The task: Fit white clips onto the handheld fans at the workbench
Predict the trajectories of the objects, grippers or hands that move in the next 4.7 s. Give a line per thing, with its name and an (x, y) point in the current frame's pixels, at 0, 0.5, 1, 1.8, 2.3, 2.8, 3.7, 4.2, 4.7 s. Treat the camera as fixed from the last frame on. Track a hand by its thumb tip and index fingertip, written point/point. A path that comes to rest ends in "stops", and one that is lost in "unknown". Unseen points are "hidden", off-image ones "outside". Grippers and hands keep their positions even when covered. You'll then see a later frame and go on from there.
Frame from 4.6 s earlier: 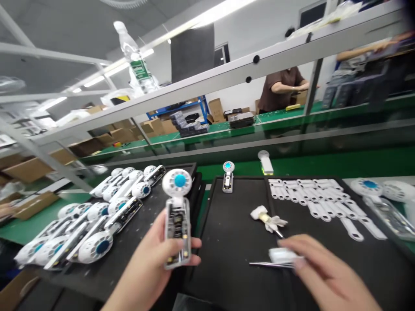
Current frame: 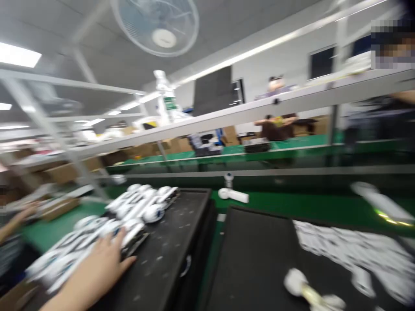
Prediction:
white handheld fan: (130, 233) (115, 250) (190, 222) (227, 242) (216, 226) (210, 228) (229, 211) (246, 182) (246, 182)
white plastic clip: hidden hidden (234, 291) (233, 248) (226, 235) (221, 242) (225, 217) hidden hidden
white plastic clip: hidden hidden hidden hidden hidden hidden hidden (349, 273) (323, 276)
hammer with white padded head: (313, 295) (313, 295) (313, 295) (303, 288) (298, 277) (294, 266) (299, 278) stops
left hand: (132, 253)/(127, 231) (119, 254)/(110, 230) (186, 253)/(199, 227) (230, 271)/(240, 237) (228, 256)/(232, 230) (226, 255)/(230, 228) (230, 210)/(230, 211) unknown

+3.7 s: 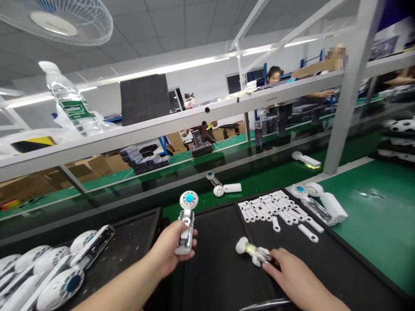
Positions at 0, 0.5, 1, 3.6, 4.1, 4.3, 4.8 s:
white handheld fan: (187, 223) (223, 183) stops
white handheld fan: hidden hidden hidden (175, 222) (183, 201) stops
white plastic clip: hidden (277, 227) (266, 238) (177, 229) hidden hidden hidden
white plastic clip: hidden hidden hidden (307, 235) (302, 227) (302, 235) (238, 270)
right hand: (268, 255)/(268, 256) (276, 230)/(276, 226) (274, 242)/(269, 234) (269, 258)/(269, 268) (301, 231)/(302, 227) (307, 239)/(306, 234) (248, 264)/(245, 251)

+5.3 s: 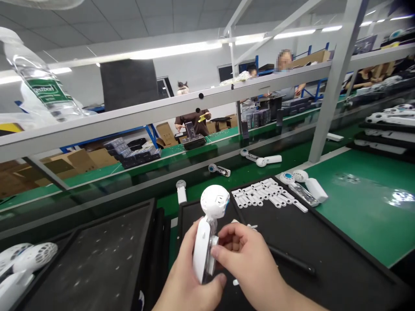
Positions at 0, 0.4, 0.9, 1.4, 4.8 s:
white handheld fan: (208, 232) (183, 226) (176, 217) (174, 230) (191, 176)
white plastic clip: (213, 252) (188, 236) (182, 232) (176, 242) hidden
hammer with white padded head: (276, 251) (247, 235) (228, 244) (266, 223) (285, 242)
left hand: (222, 270)/(201, 222) (199, 250)/(193, 224) (197, 244)/(189, 220) (190, 245)/(188, 223) (183, 268)/(176, 219)
right hand: (212, 252)/(216, 242) (253, 247)/(253, 233) (233, 267)/(236, 278) (264, 243)/(262, 243) (229, 236)/(230, 226)

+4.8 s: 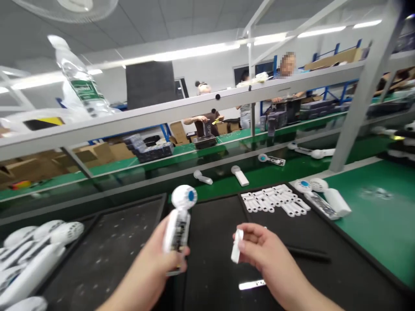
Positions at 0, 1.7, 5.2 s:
white handheld fan: (179, 228) (182, 221) (229, 171)
white plastic clip: (237, 245) (184, 232) hidden
left hand: (190, 262)/(184, 215) (192, 230)/(191, 216) unknown

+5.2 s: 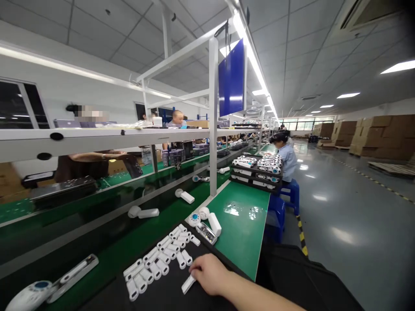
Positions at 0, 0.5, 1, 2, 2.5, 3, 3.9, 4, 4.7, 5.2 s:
white plastic clip: (189, 282) (175, 289) outside outside outside hidden outside outside outside outside
hammer with white padded head: hidden hidden outside (201, 274) outside outside outside stops
right hand: (189, 276)/(189, 272) (178, 297)/(176, 281) outside outside unknown

